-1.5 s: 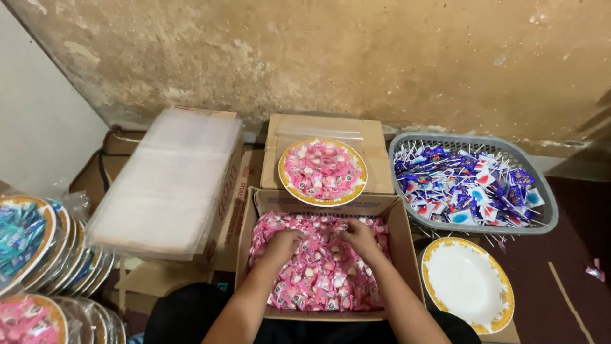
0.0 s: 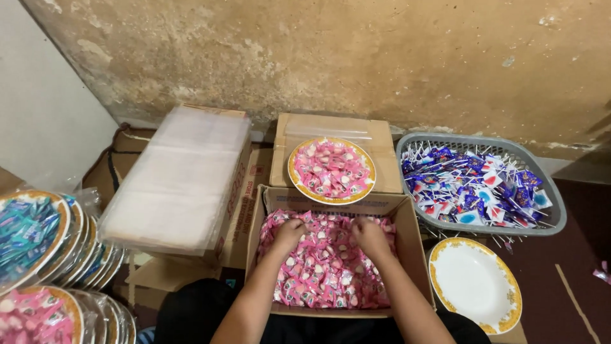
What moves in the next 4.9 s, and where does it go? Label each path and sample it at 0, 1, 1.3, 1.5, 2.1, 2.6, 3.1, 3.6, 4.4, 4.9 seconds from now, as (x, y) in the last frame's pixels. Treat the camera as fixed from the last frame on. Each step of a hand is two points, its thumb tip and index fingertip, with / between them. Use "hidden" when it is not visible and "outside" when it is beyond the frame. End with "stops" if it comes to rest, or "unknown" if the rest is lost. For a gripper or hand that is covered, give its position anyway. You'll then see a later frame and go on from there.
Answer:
pink wrapped candy: (304, 226) (337, 179) (344, 179) (344, 177) (344, 177) (344, 177) (344, 177) hidden hidden hidden
pink wrapped candy: hidden hidden hidden hidden hidden (345, 230) (353, 196) (359, 185) hidden hidden
left hand: (309, 229)/(310, 230) (332, 188)/(346, 182) (346, 198)/(350, 186) (354, 210)/(342, 189) (324, 240)/(327, 228) (307, 240)/(313, 233) (309, 223)/(307, 212) (304, 223)/(304, 216) (302, 225)/(295, 209) (298, 214)/(292, 206)
right hand: (351, 226)/(351, 224) (343, 235)/(341, 226) (341, 234)/(340, 229) (338, 234)/(338, 230) (344, 235)/(350, 233) (340, 237)/(343, 230) (344, 204)/(349, 193) (350, 192)/(359, 177) (341, 269)/(337, 255) (345, 234)/(345, 229)

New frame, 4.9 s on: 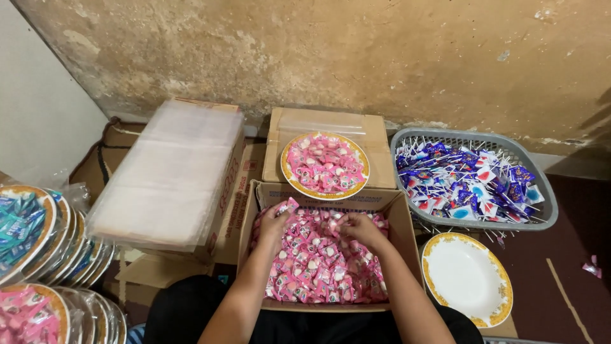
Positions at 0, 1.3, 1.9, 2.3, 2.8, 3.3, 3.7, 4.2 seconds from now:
pink wrapped candy: (342, 222) (337, 225) (337, 226) (339, 226) (350, 178) hidden hidden hidden
pink wrapped candy: hidden hidden hidden (296, 214) (295, 211) (296, 209) (287, 203) (320, 174)
left hand: (291, 211)/(284, 202) (292, 209)/(293, 204) (300, 233)/(295, 233) (297, 219)/(295, 223) (296, 216)/(299, 217) (295, 211)/(296, 209) (287, 199)/(284, 196) (321, 185)/(331, 173)
right hand: (338, 231)/(338, 226) (336, 236)/(333, 228) (337, 240)/(332, 232) (338, 234)/(335, 227) (345, 183)/(347, 173) (326, 195)/(325, 183) (309, 206)/(310, 182) (361, 203)/(355, 192)

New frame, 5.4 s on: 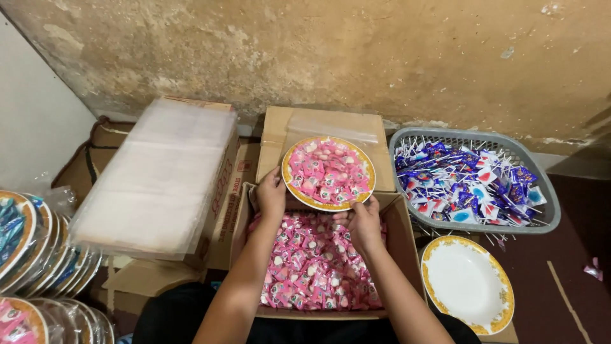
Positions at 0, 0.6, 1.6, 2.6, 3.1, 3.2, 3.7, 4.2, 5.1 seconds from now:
yellow-rimmed plate of pink candies: (328, 174) (319, 172) (322, 167) (318, 145) (327, 151) (327, 151) (315, 157) (315, 157) (322, 174)
clear plastic bag: (331, 139) (317, 163) (321, 183) (319, 168) (326, 172) (325, 174) (316, 190) (321, 198) (321, 215)
left hand: (286, 178)/(280, 166) (293, 204)/(289, 197) (302, 241)/(308, 237) (281, 212)/(277, 195) (288, 180)/(290, 172) (291, 187)/(295, 180) (279, 203)/(287, 197) (281, 205)/(284, 197) (266, 236)/(269, 233)
right hand: (353, 202)/(365, 192) (338, 202)/(355, 193) (331, 199)/(352, 192) (340, 171)/(349, 165) (343, 182)/(349, 184) (345, 182)/(351, 185) (322, 202)/(340, 181) (371, 206)/(374, 209) (377, 240)/(375, 234)

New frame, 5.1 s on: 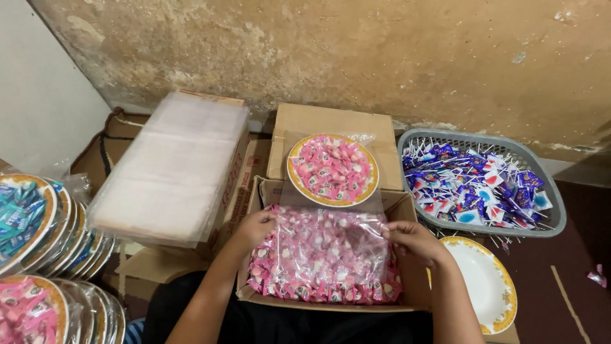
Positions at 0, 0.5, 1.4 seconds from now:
clear plastic bag: (330, 208) (330, 208) (326, 189)
left hand: (276, 227)/(278, 225) (293, 192)/(295, 200) (296, 208)/(302, 209)
right hand: (384, 234)/(382, 229) (377, 193)/(373, 208) (350, 195)/(362, 190)

